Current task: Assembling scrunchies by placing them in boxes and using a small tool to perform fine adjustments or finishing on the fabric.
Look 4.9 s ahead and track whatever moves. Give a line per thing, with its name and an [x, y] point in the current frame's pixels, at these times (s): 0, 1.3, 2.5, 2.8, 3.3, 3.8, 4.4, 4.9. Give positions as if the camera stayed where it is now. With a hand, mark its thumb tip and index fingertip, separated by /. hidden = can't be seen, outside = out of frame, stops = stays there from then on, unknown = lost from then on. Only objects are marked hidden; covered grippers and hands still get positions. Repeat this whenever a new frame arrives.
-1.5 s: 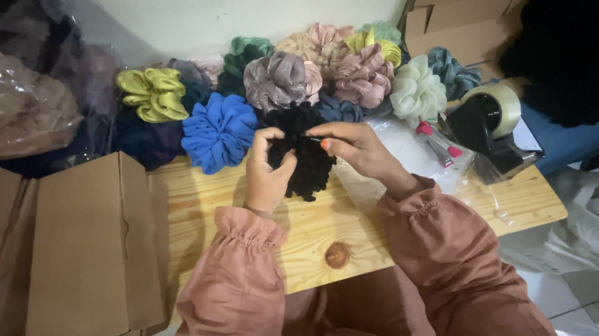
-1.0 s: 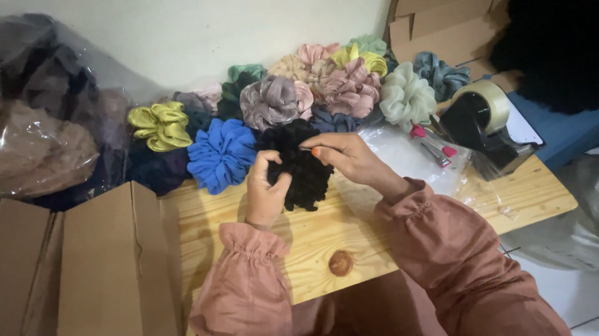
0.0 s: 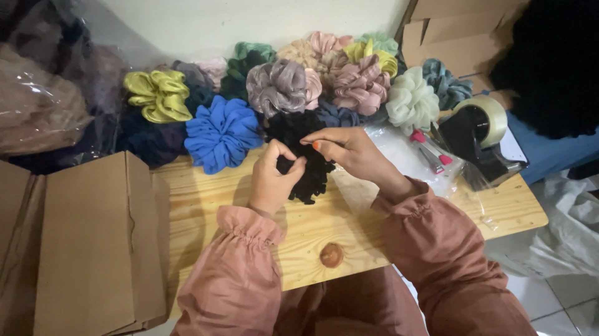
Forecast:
small metal thread snips: [310, 143] [318, 144] [312, 155] [317, 145] [314, 142] [316, 149] [314, 140] [311, 148]
left hand: [304, 159]/[291, 157] [285, 156]/[291, 146] [292, 158]/[283, 119] [294, 164]/[297, 139] [296, 155]/[295, 156] [293, 153]/[283, 153] [300, 157]/[285, 138] [301, 158]/[291, 146]

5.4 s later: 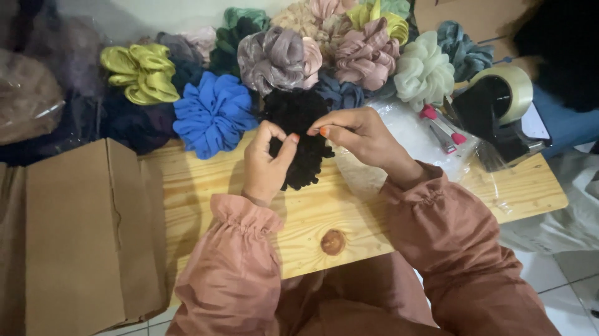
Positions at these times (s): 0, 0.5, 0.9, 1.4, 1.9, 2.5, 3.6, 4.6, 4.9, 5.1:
left hand: [293, 136]/[283, 140] [292, 143]/[277, 112] [295, 144]/[284, 112] [292, 143]/[289, 137] [295, 145]/[283, 127] [298, 144]/[288, 149] [287, 144]/[274, 136] [299, 153]/[296, 135] [296, 136]/[286, 155] [302, 143]/[280, 138]
right hand: [323, 129]/[309, 127] [321, 133]/[305, 125] [322, 126]/[308, 124] [326, 128]/[311, 122] [329, 127]/[317, 122] [326, 134]/[312, 131] [325, 126]/[313, 124] [327, 124]/[314, 115] [319, 129]/[307, 124] [318, 129]/[307, 126]

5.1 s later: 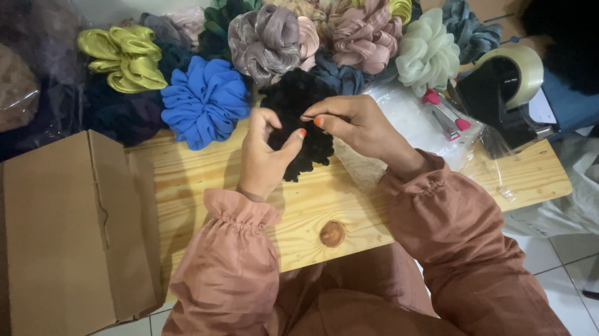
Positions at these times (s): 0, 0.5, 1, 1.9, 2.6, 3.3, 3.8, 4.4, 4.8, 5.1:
black ruffled scrunchie: [298, 123] [296, 122] [289, 125] [288, 123] [292, 122] [287, 123] [282, 119] [286, 121] stops
small metal thread snips: [311, 118] [312, 115] [309, 132] [312, 114] [316, 129] [313, 158] [322, 148] [299, 124] [311, 119] [307, 123]
left hand: [300, 131]/[276, 127] [282, 144]/[274, 115] [283, 122]/[261, 118] [277, 118]/[258, 111] [292, 124]/[260, 108] [276, 116]/[247, 109] [286, 118]/[247, 108] [297, 126]/[261, 108] [288, 124]/[254, 110] [275, 119]/[259, 108]
right hand: [316, 117]/[305, 114] [318, 114]/[305, 111] [313, 125]/[301, 125] [312, 116]/[301, 101] [320, 133]/[304, 120] [312, 162]/[288, 127] [319, 156]/[317, 132] [306, 123]/[294, 113] [319, 121]/[301, 109] [319, 122]/[300, 108]

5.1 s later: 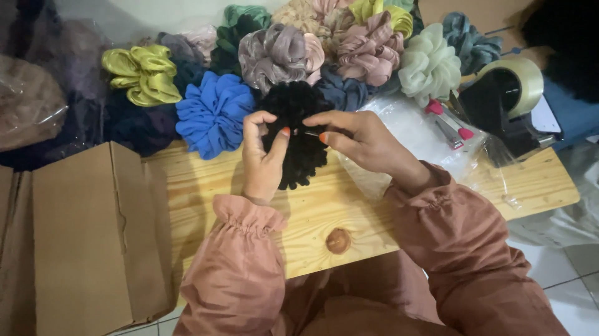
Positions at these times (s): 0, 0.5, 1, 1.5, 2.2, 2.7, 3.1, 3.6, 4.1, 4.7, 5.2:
small metal thread snips: [314, 133] [315, 136] [312, 151] [309, 162] [319, 139] [320, 140] [322, 135] [318, 132] stops
left hand: [282, 129]/[268, 119] [293, 133]/[283, 123] [290, 129]/[282, 134] [291, 130]/[279, 141] [284, 144]/[279, 112] [279, 137]/[285, 135] [312, 146]/[290, 136] [313, 148]/[289, 131] [282, 136]/[282, 121] [287, 140]/[278, 129] [289, 142]/[289, 126]
right hand: [325, 132]/[306, 119] [325, 133]/[305, 117] [319, 149]/[298, 131] [316, 159]/[296, 148] [326, 135]/[310, 125] [334, 137]/[313, 122] [333, 133]/[312, 124] [329, 131]/[311, 126] [331, 130]/[311, 122] [327, 132]/[308, 131] [332, 132]/[310, 116]

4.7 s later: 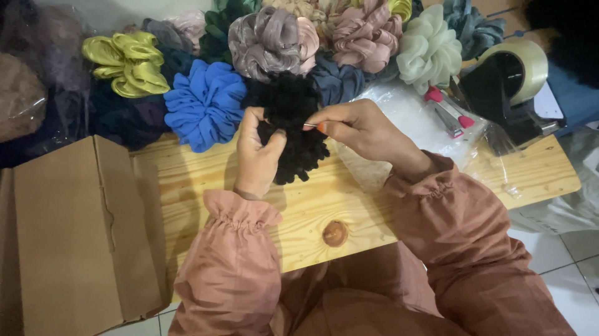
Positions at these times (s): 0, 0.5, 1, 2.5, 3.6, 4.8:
small metal thread snips: [313, 125] [315, 121] [313, 121] [320, 124] [323, 116] [307, 138]
left hand: [281, 131]/[272, 120] [283, 133]/[283, 117] [295, 129]/[285, 135] [293, 130]/[278, 116] [299, 138]/[306, 131] [284, 141]/[270, 100]
right hand: [323, 122]/[302, 122] [327, 122]/[304, 106] [325, 121]/[305, 112] [330, 125]/[311, 118] [329, 118]/[313, 114] [314, 136]/[301, 127]

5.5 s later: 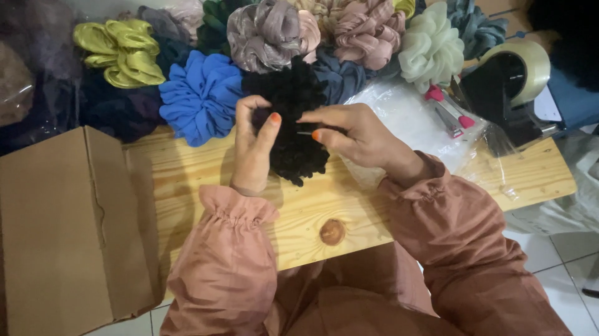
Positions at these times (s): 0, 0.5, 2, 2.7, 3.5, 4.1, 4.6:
black ruffled scrunchie: [295, 121] [297, 125] [300, 110] [302, 120] [299, 120] [304, 118] [297, 117]
small metal thread snips: [307, 133] [316, 131] [319, 97] [329, 108] [324, 112] [323, 115] [328, 109]
left hand: [274, 115]/[264, 102] [292, 132]/[271, 103] [296, 111]/[284, 100] [300, 136]/[295, 124] [297, 116]/[283, 120] [298, 134]/[293, 123] [309, 125]/[280, 112]
right hand: [316, 130]/[298, 117] [322, 127]/[304, 118] [332, 100]/[310, 89] [339, 108]/[321, 100] [333, 111]/[317, 106] [333, 115]/[315, 106] [336, 109]/[320, 105]

